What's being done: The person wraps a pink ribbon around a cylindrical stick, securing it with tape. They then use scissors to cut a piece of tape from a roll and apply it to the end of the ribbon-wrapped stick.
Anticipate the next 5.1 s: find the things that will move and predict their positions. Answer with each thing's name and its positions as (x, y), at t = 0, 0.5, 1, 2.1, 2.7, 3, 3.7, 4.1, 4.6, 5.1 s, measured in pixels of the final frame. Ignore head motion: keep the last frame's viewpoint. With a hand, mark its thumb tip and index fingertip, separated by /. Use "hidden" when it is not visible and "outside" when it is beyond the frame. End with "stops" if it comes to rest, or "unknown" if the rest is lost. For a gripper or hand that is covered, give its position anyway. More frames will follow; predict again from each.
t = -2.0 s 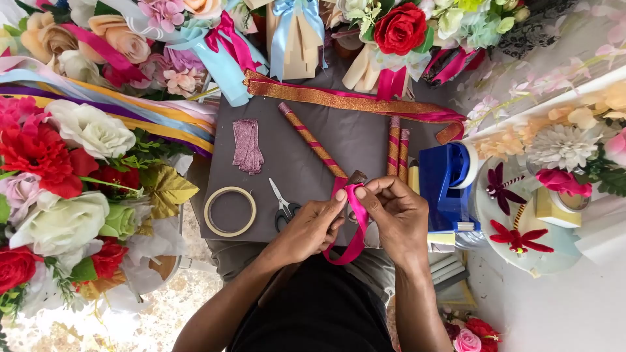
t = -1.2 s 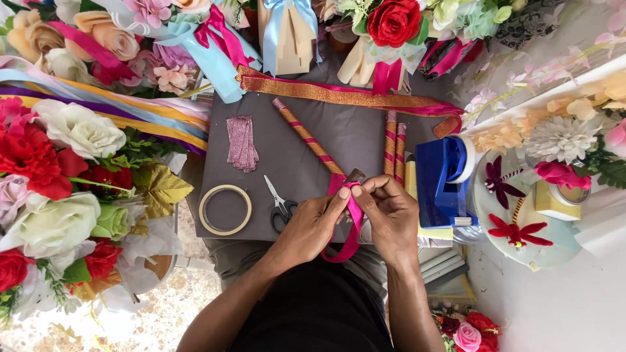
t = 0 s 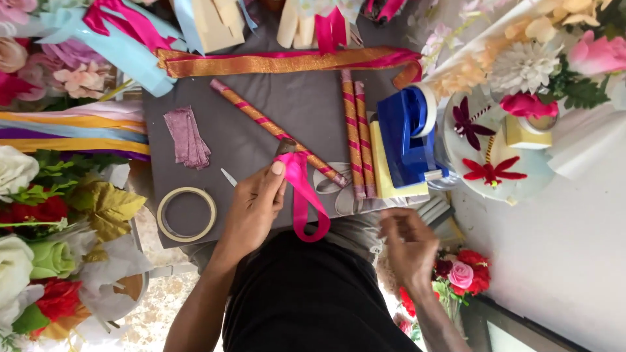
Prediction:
dark brown cylindrical stick: (262, 199) (272, 202) (277, 205) (285, 195) (283, 195) (290, 193) (294, 189) (287, 187) (281, 198) (273, 222)
pink satin ribbon: (303, 194) (308, 196) (312, 201) (310, 203) (309, 202) (315, 201) (315, 197) (312, 196) (307, 193) (313, 193)
left hand: (280, 162)/(284, 201) (294, 169)/(294, 205) (299, 176)/(323, 173) (307, 177)/(291, 212) (309, 177)/(303, 217) (315, 178)/(307, 214) (312, 182)/(308, 202) (307, 173)/(305, 207) (285, 158)/(296, 185) (283, 142)/(288, 195)
right hand: (385, 217)/(385, 214) (406, 205)/(399, 207) (389, 213)/(391, 208) (308, 165)/(325, 173) (313, 173)/(318, 168) (313, 173)/(320, 169) (318, 165)/(308, 161) (316, 166)/(300, 141) (295, 172)/(299, 171) (297, 170)/(299, 169)

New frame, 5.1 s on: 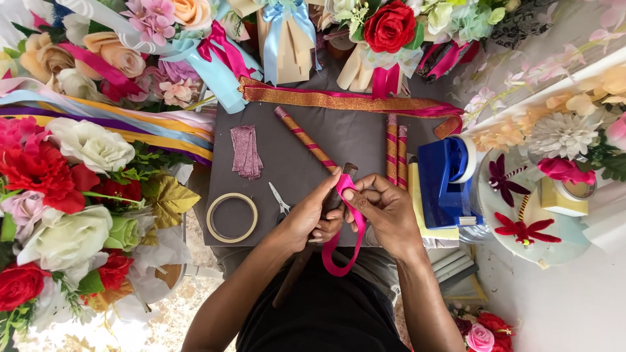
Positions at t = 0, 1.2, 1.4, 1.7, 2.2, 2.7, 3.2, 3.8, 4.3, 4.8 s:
dark brown cylindrical stick: (315, 235) (321, 224) (322, 225) (327, 232) (329, 223) (325, 220) (325, 225) (329, 217) stops
left hand: (336, 166)/(331, 214) (335, 161)/(331, 207) (335, 162)/(330, 208) (340, 166)/(351, 215) (347, 163)/(343, 217) (334, 163)/(334, 209) (336, 168)/(332, 212) (346, 168)/(348, 214) (335, 160)/(334, 205) (334, 164)/(331, 208)
right hand: (346, 191)/(347, 192) (348, 185)/(348, 190) (348, 186)/(348, 184) (347, 184)/(343, 185) (348, 183)/(346, 183) (347, 186)/(348, 192) (348, 186)/(343, 185) (347, 183)/(346, 182) (347, 182)/(347, 186) (344, 184)/(342, 176)

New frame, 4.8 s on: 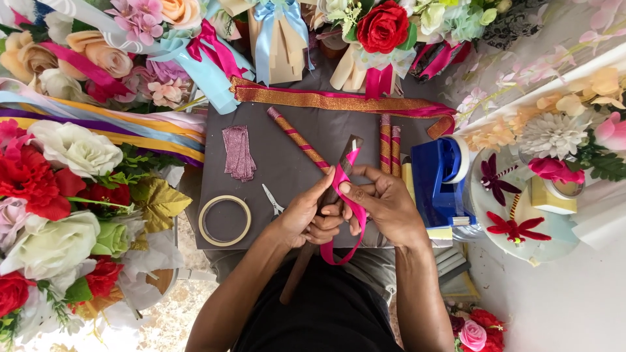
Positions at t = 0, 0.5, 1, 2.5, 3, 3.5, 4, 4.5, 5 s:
dark brown cylindrical stick: (320, 220) (329, 211) (324, 208) (329, 207) (327, 205) (336, 205) (335, 202) (329, 196) (332, 203)
left hand: (328, 165)/(326, 210) (345, 164)/(345, 213) (334, 162)/(333, 206) (340, 167)/(341, 211) (330, 165)/(332, 205) (340, 168)/(350, 214) (340, 170)/(338, 214) (329, 162)/(331, 204) (332, 163)/(330, 209)

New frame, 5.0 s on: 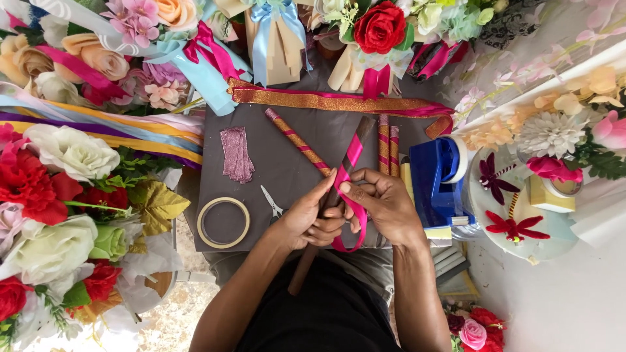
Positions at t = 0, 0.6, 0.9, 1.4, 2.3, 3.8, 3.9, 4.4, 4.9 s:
dark brown cylindrical stick: (331, 205) (336, 200) (330, 194) (332, 193) (338, 191) (341, 183) (342, 183) (335, 172) (339, 183)
pink satin ribbon: (351, 198) (353, 197) (345, 189) (346, 187) (350, 181) (348, 176) (348, 176) (338, 174) (341, 179)

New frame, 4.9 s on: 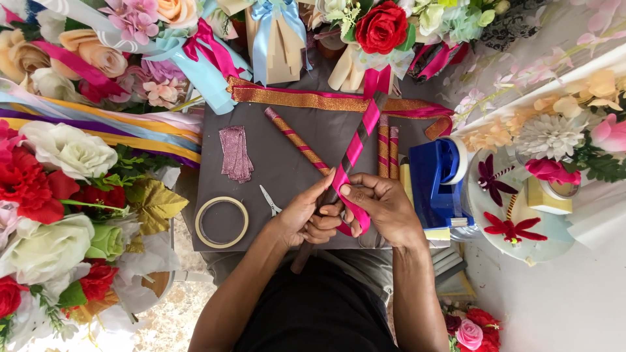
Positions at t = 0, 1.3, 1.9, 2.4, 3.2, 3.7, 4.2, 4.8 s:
dark brown cylindrical stick: (339, 182) (339, 170) (351, 167) (350, 165) (348, 165) (352, 160) (347, 153) (351, 157)
left hand: (328, 171)/(322, 210) (327, 162)/(327, 203) (344, 166)/(344, 211) (345, 167)/(341, 210) (332, 167)/(328, 209) (343, 169)/(339, 213) (336, 163)/(334, 207) (331, 164)/(329, 208)
right hand: (342, 190)/(337, 188) (342, 182)/(340, 187) (345, 176)/(343, 176) (343, 178)/(341, 177) (340, 185)/(338, 184) (343, 179)/(342, 179) (342, 179)/(342, 181) (344, 185)/(344, 178)

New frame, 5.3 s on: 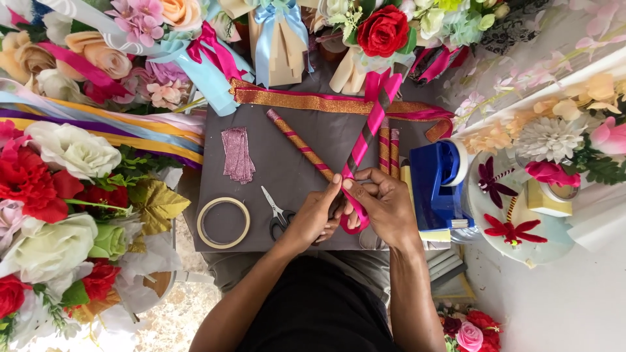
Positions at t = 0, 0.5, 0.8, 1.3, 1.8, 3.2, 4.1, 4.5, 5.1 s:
dark brown cylindrical stick: (357, 156) (348, 140) (348, 141) (354, 149) (357, 143) (358, 139) (362, 136) (356, 128) (363, 137)
pink satin ribbon: (356, 158) (345, 148) (346, 148) (353, 152) (355, 149) (354, 149) (357, 149) (350, 145) (355, 153)
left hand: (343, 170)/(344, 215) (328, 166)/(333, 208) (327, 164)/(329, 206) (331, 168)/(329, 211) (342, 171)/(339, 215) (331, 168)/(328, 213) (342, 168)/(340, 214) (332, 164)/(330, 209) (329, 173)/(321, 214)

